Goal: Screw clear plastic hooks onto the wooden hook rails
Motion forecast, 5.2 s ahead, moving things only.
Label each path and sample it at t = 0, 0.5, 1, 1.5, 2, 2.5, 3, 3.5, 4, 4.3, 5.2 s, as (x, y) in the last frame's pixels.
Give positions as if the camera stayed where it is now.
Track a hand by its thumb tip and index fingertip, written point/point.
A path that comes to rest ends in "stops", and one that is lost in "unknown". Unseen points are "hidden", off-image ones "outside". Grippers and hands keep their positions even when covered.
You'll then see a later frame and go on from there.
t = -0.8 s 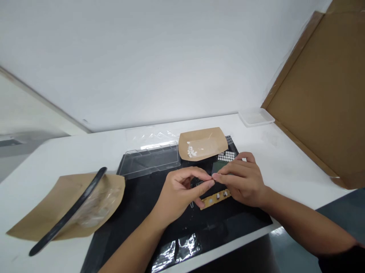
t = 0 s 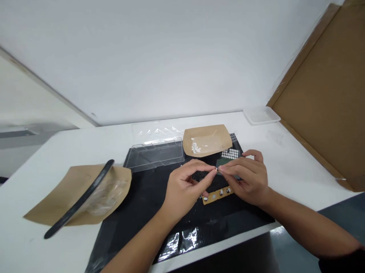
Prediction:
small silver metal cap: (217, 170) (216, 173) (218, 180) (219, 173) (218, 172) (220, 172) (218, 170) (216, 171) (214, 173) (217, 174) (217, 175)
left hand: (215, 174)/(216, 171) (214, 177)/(218, 177) (217, 179)/(220, 184) (216, 179)/(221, 175) (215, 175)/(220, 172) (215, 175)/(221, 173) (214, 176)/(219, 173) (213, 177)/(219, 173) (213, 176)/(217, 176) (215, 176)/(217, 176) (216, 177)/(216, 178)
right hand: (223, 168)/(223, 174) (221, 173)/(222, 179) (220, 181)/(219, 178) (222, 174)/(222, 178) (219, 176)/(221, 174) (222, 178)/(218, 177) (223, 174)/(218, 174) (221, 174)/(217, 174) (219, 177)/(215, 179) (218, 177)/(218, 183) (218, 179)/(219, 184)

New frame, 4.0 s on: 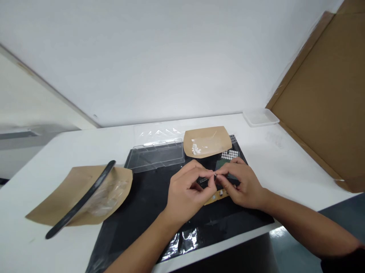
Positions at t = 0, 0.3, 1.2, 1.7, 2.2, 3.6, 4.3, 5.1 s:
small silver metal cap: (214, 174) (217, 175) (217, 175) (217, 176) (216, 175) (216, 173) (213, 197) hidden
left hand: (213, 177)/(217, 176) (216, 177)/(217, 177) (216, 178)/(216, 179) (217, 175)/(217, 179) (214, 178)/(215, 180) (215, 175)/(216, 174) (209, 192)/(212, 194) (209, 199)/(213, 201)
right hand: (219, 177)/(215, 179) (218, 177)/(219, 183) (218, 179)/(220, 184) (218, 178)/(219, 184) (216, 179)/(216, 184) (217, 176)/(215, 180) (219, 205)/(215, 187) (223, 197)/(223, 195)

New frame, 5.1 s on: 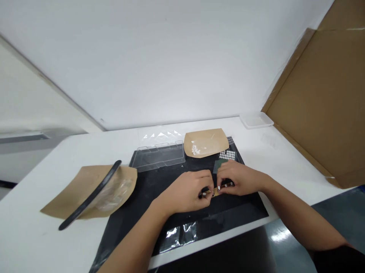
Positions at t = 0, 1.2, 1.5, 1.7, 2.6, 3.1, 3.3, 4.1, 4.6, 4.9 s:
small silver metal cap: (219, 188) (215, 171) (216, 174) (216, 176) (214, 174) (215, 170) (215, 169) (212, 170) (211, 172) (211, 173)
left hand: (207, 195)/(211, 196) (210, 176)/(213, 174) (212, 177)/(216, 175) (213, 177)/(215, 177) (210, 177)/(211, 176) (212, 173)/(218, 170) (212, 172)/(218, 170) (212, 172)/(214, 173) (210, 175)/(212, 175) (209, 176)/(209, 178)
right hand: (220, 193)/(220, 191) (218, 175)/(215, 176) (217, 175)/(215, 178) (216, 176)/(215, 179) (216, 176)/(213, 176) (220, 169)/(216, 171) (219, 168)/(216, 171) (216, 170)/(215, 171) (215, 172)/(213, 172) (214, 173)/(212, 174)

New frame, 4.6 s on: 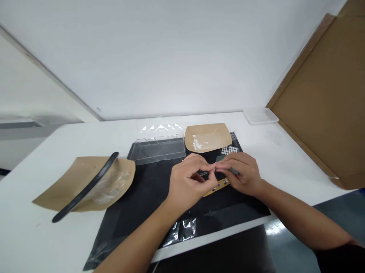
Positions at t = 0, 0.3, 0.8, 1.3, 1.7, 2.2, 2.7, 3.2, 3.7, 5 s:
left hand: (213, 171)/(215, 171) (211, 172)/(212, 175) (212, 174)/(212, 174) (214, 172)/(217, 168) (214, 172)/(219, 168) (217, 174)/(219, 169) (217, 175)/(218, 171) (216, 175)/(218, 172) (214, 178)/(221, 170) (217, 173)/(219, 171)
right hand: (218, 168)/(216, 168) (217, 169)/(215, 170) (218, 170)/(213, 170) (219, 169)/(215, 169) (220, 170)/(216, 168) (222, 170)/(219, 170) (222, 171)/(219, 172) (223, 171)/(220, 171) stops

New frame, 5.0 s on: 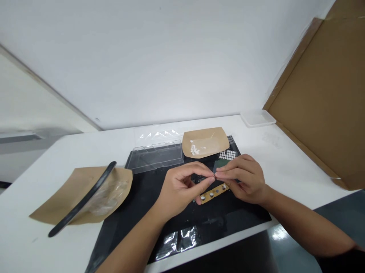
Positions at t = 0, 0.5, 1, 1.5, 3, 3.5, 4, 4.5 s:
small silver metal cap: (215, 175) (214, 173) (214, 172) (216, 181) (216, 191) stops
small silver metal cap: (225, 187) (225, 187) (225, 187) hidden hidden (224, 185) (224, 175) (222, 183)
left hand: (213, 180)/(215, 177) (215, 174)/(213, 174) (213, 175)/(211, 176) (219, 186)/(218, 183) (216, 198)/(212, 192) (216, 198)/(213, 191) (219, 199)/(211, 190) (218, 185)/(222, 182)
right hand: (220, 176)/(218, 177) (219, 174)/(224, 179) (215, 173)/(216, 171) (217, 181)/(217, 182) (218, 194)/(219, 192) (223, 190)/(225, 188) (222, 180)/(221, 179) (221, 190)/(214, 164)

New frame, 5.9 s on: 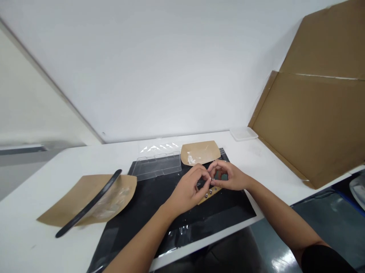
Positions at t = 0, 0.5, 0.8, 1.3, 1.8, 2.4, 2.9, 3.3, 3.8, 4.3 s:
left hand: (209, 181)/(209, 182) (209, 177)/(211, 176) (209, 178)/(212, 176) (209, 176)/(211, 175) (207, 177)/(211, 176) (207, 178)/(209, 180) (207, 179)/(209, 180) (207, 179)/(208, 182) (208, 178)/(209, 181) (207, 180)/(210, 178)
right hand: (211, 185)/(208, 173) (212, 177)/(211, 174) (213, 177)/(212, 175) (213, 176)/(214, 176) (211, 178)/(213, 177) (209, 179)/(213, 178) (209, 179)/(212, 178) (207, 182)/(212, 179) (209, 179)/(213, 178) (210, 179)/(212, 178)

